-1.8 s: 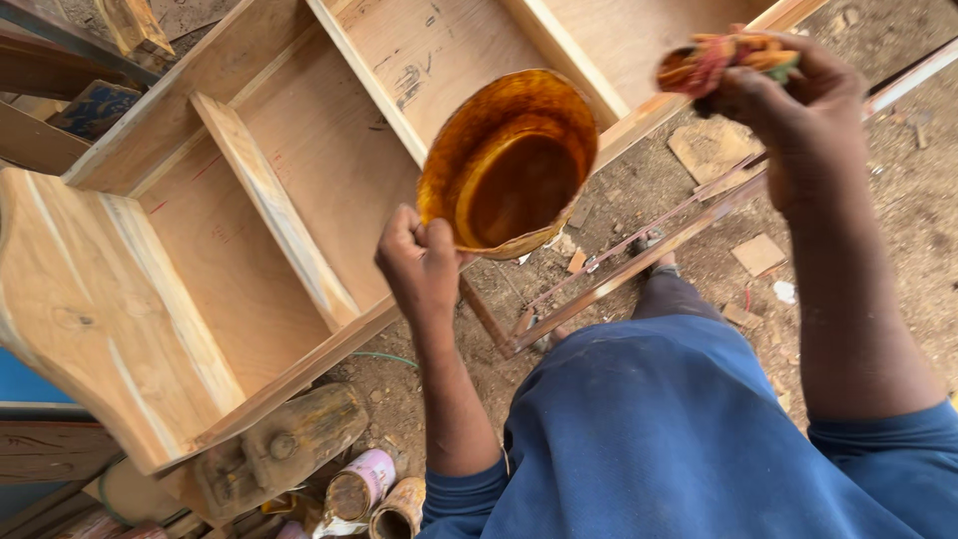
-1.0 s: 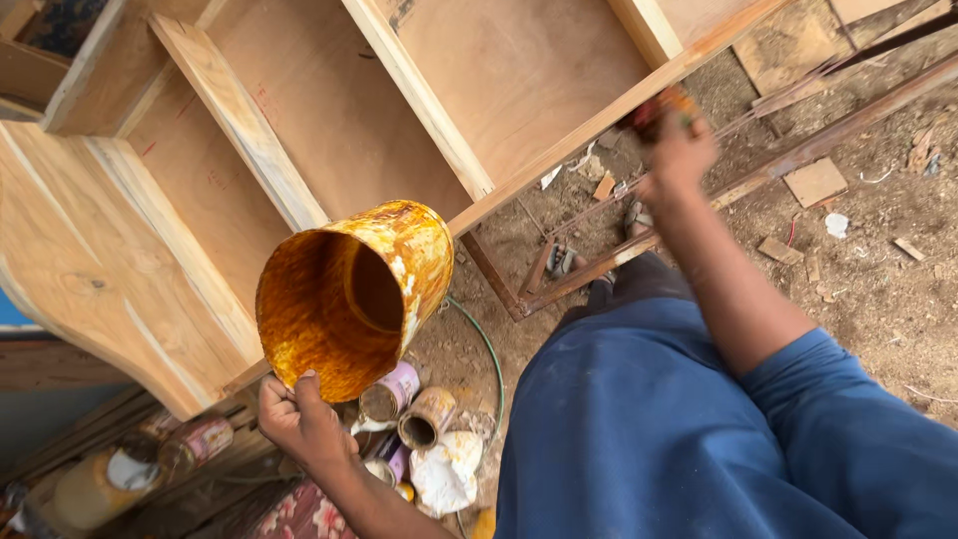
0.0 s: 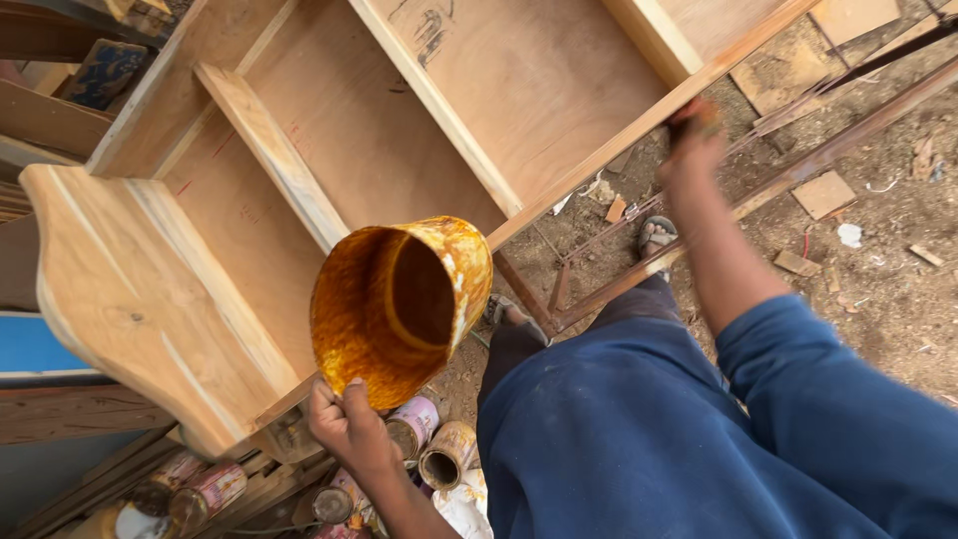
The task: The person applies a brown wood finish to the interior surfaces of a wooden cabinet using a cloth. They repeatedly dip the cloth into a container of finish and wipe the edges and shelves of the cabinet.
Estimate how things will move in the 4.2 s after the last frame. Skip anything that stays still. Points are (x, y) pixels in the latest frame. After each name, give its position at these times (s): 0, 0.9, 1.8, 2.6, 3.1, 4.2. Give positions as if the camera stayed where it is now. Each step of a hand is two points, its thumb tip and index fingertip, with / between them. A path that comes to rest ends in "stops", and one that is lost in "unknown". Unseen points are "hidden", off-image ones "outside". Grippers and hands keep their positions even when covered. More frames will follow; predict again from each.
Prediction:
stained orange-red cloth: (693, 118) (656, 134) (785, 44) (623, 143) (792, 29) (694, 109)
left hand: (356, 382)/(349, 409) (342, 380)/(326, 409) (347, 376)/(330, 408) (346, 378)/(335, 403) (344, 376)/(335, 402) (338, 372)/(323, 401)
right hand: (701, 86)/(696, 102) (668, 132)/(657, 130) (789, 32)/(783, 38) (626, 138)/(640, 115) (801, 6)/(809, 5) (702, 107)/(692, 110)

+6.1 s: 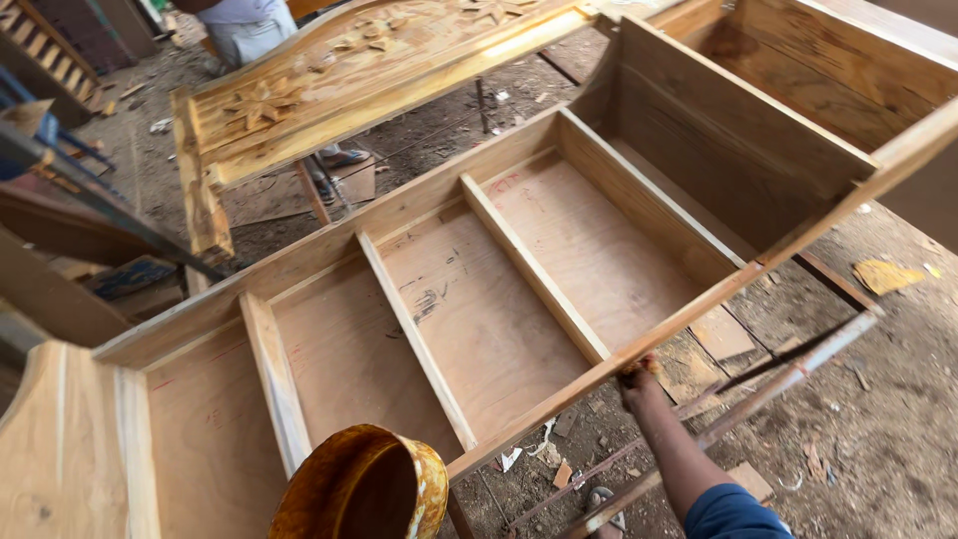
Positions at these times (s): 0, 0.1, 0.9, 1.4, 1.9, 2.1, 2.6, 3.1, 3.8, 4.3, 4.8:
amber-stained finish container: hidden (359, 504) (366, 511) (364, 507) (354, 524) (355, 519) (353, 526) (355, 520) (353, 525) (354, 512) outside
stained orange-red cloth: (636, 368) (656, 358) (671, 345) (602, 393) (695, 338) (637, 352) (581, 375) (591, 376) (548, 406) (610, 362) (590, 362)
right hand: (639, 335)/(630, 329) (662, 329)/(654, 325) (671, 327)/(664, 321) (601, 377)/(589, 371) (684, 354)/(702, 340) (621, 359)/(635, 346) (590, 379)/(587, 362) (598, 392)/(588, 369) (578, 405)/(548, 403) (626, 365)/(615, 360) (604, 368)/(584, 356)

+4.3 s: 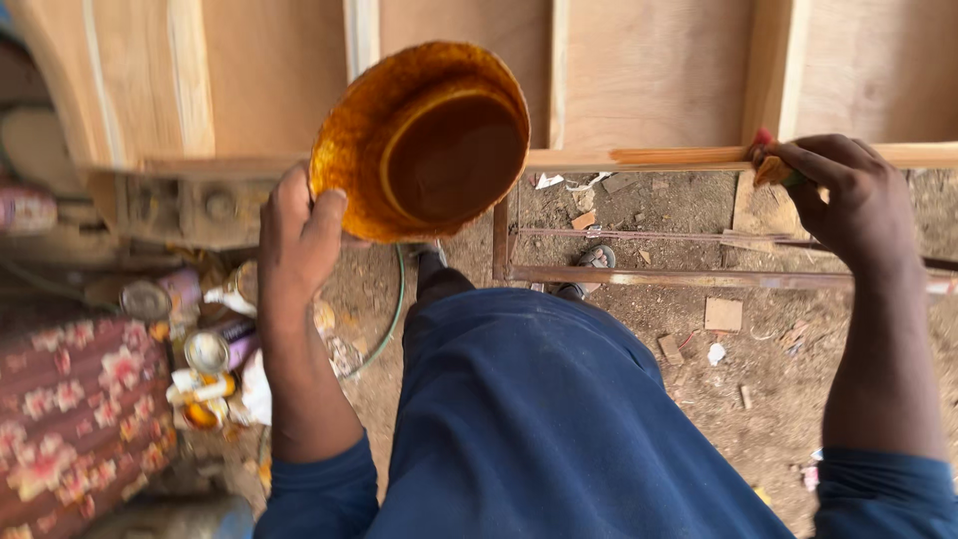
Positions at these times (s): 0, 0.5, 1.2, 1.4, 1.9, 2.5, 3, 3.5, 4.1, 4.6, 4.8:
amber-stained finish container: (421, 144) (327, 229) (293, 308) (312, 318) (352, 369) (357, 396) (305, 410) (307, 430) (286, 412) (242, 393) (231, 386)
stained orange-red cloth: (772, 162) (757, 147) (735, 152) (589, 159) (684, 144) (313, 156) (409, 145) (207, 156) (213, 161) (233, 157) (208, 168)
left hand: (334, 192)/(348, 171) (259, 293)/(264, 269) (268, 372)/(269, 366) (300, 370)/(304, 361) (356, 417)/(359, 407) (355, 433)/(358, 431) (320, 439)/(320, 429) (320, 458)/(327, 452) (303, 440)/(313, 436) (252, 426)/(258, 419) (236, 416)/(246, 409)
right hand: (788, 176)/(782, 163) (768, 163)/(755, 136) (747, 157)/(725, 144) (598, 172)/(597, 152) (697, 144)/(675, 146) (310, 149)/(300, 148) (422, 144)/(396, 143) (210, 148)/(204, 157) (223, 164)/(203, 144) (246, 160)/(229, 163) (223, 180)/(206, 178)

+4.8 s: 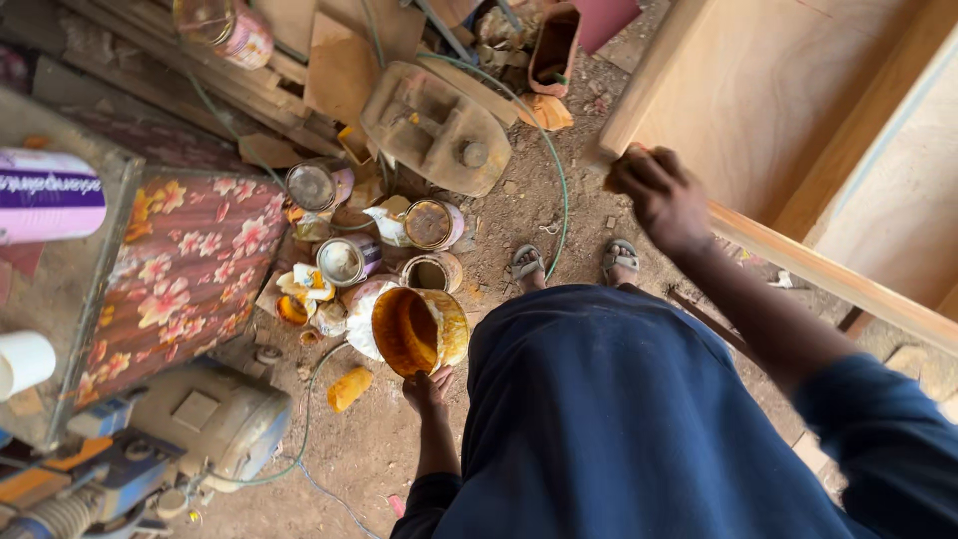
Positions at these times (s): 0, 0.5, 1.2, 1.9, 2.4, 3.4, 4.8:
amber-stained finish container: (419, 331) (418, 298) (419, 323) (426, 307) (433, 290) (510, 231) hidden
stained orange-red cloth: (623, 169) (618, 173) (659, 219) (898, 307) (830, 273) (848, 338) (721, 461)
left hand: (420, 365)/(420, 357) (410, 328)/(412, 323) (415, 355)/(414, 350) (418, 333)/(422, 331) (414, 320)/(417, 316) (443, 267)/(445, 262) unknown
right hand: (628, 187)/(614, 177) (622, 176)/(613, 177) (663, 221)/(657, 205) (914, 324)/(900, 309) (842, 295)/(832, 271) (881, 364)/(863, 316) (724, 482)/(715, 470)

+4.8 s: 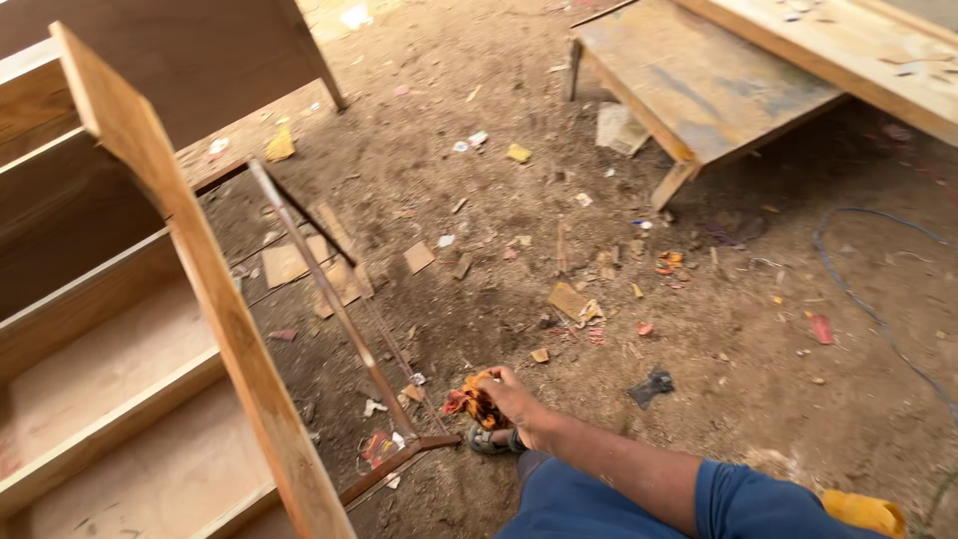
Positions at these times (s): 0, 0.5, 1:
stained orange-red cloth: (477, 400) (530, 456) outside
right hand: (484, 386)/(485, 387) (532, 435)/(517, 433) outside

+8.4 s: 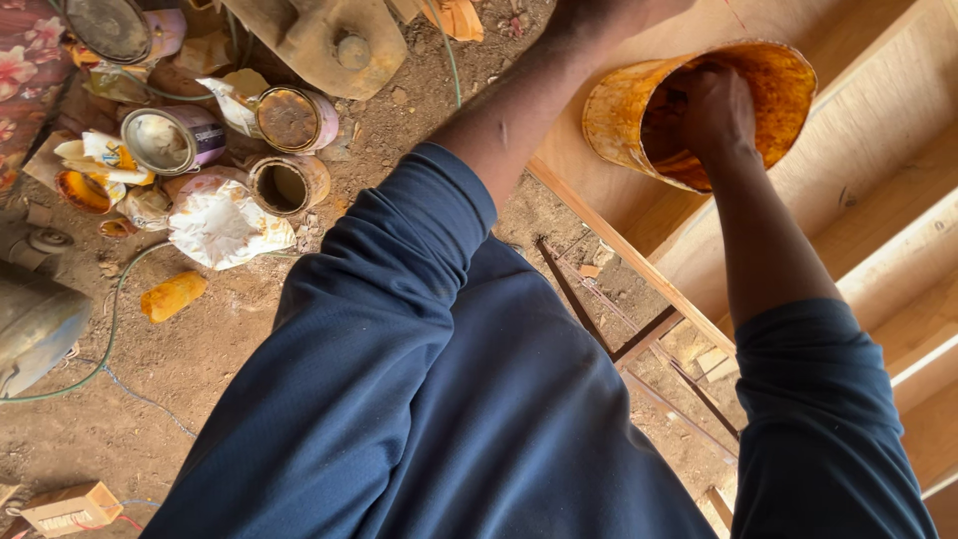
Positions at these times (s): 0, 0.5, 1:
stained orange-red cloth: (677, 105) (672, 107) (760, 107)
right hand: (647, 80)/(641, 63) (637, 95)/(646, 80) (742, 99)/(772, 83)

